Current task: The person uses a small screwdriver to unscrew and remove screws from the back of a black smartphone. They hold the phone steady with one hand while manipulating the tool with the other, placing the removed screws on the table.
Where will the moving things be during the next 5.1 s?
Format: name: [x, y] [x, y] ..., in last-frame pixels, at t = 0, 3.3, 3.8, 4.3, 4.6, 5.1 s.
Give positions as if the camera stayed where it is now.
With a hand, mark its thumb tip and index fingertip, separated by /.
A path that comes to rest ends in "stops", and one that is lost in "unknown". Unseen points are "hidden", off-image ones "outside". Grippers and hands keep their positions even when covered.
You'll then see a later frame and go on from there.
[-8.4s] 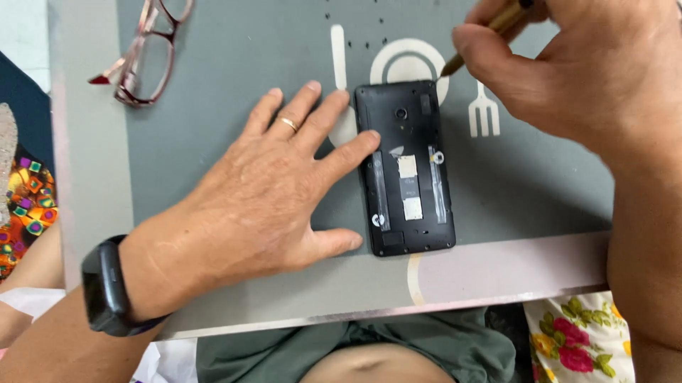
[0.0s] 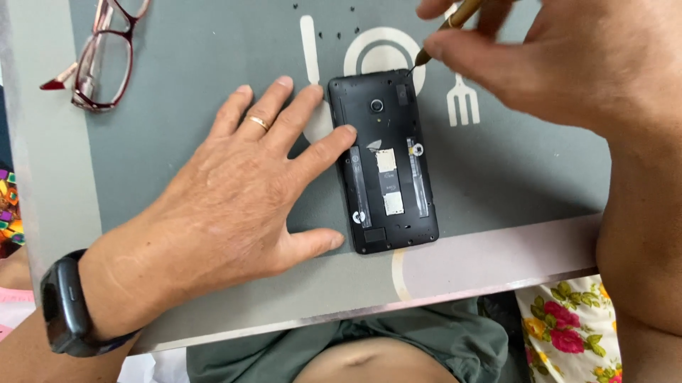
small brass screwdriver: [453, 22] [467, 11] outside outside outside outside
left hand: [337, 242]/[347, 130] [338, 240]/[348, 131] [319, 229]/[339, 126] stops
right hand: [445, 27]/[438, 11] [443, 25]/[445, 38] unknown

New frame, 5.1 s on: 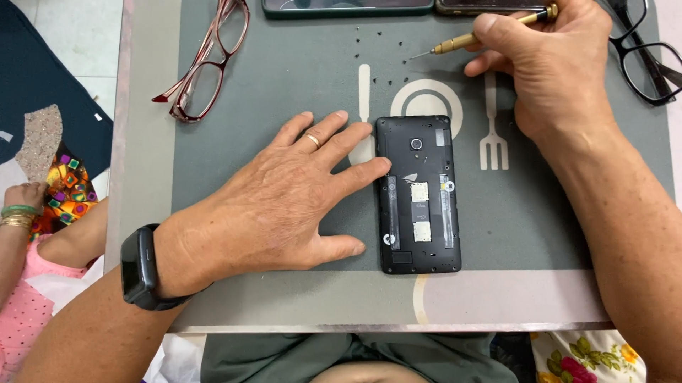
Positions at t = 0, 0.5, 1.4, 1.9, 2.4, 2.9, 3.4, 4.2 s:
small brass screwdriver: [480, 36] [474, 39] [550, 225] [543, 226] [540, 226] [539, 229] [539, 234] [523, 238]
right hand: [475, 25]/[505, 16] [470, 28]/outside [547, 208]/[577, 166] [550, 207]/[580, 173] [546, 210]/[578, 175] [541, 210]/[576, 178] [522, 231]/[550, 172] [480, 231]/[473, 191]

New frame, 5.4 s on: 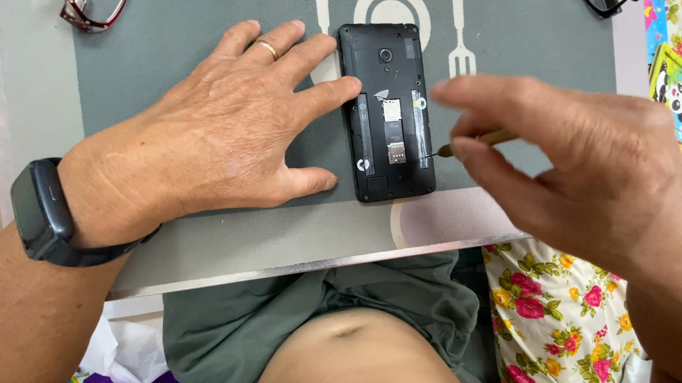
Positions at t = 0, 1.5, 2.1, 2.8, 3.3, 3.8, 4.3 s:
right hand: [471, 128]/[446, 94] [453, 154]/[444, 99] [457, 135]/[455, 100] [486, 127]/[457, 101] [473, 125]/[464, 116] [447, 134]/[470, 88] [507, 128]/[458, 82]

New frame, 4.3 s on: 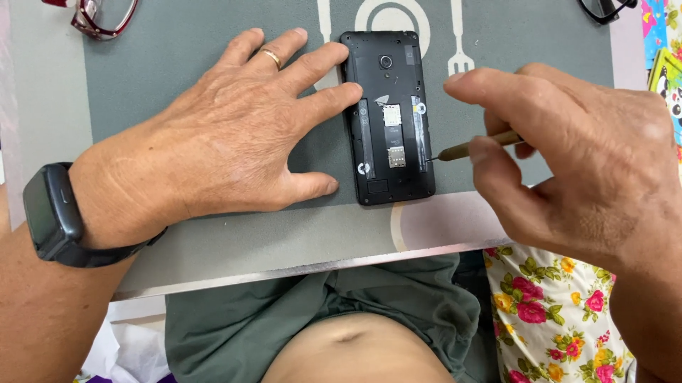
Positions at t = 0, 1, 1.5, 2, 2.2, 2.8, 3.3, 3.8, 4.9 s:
small brass screwdriver: [503, 139] [498, 142] [498, 141] [489, 142] [493, 144] [497, 143] [497, 143] [506, 141] [500, 142]
left hand: [326, 187]/[353, 91] [327, 166]/[348, 68] [330, 165]/[350, 77] [330, 164]/[349, 77] [330, 164]/[349, 78] stops
right hand: [504, 133]/[455, 89] [466, 130]/[450, 101] [462, 120]/[458, 86] [453, 153]/[437, 89] [494, 149]/[439, 102] [473, 132]/[454, 92] [484, 132]/[446, 107] [457, 126]/[508, 150] [486, 120]/[451, 95]

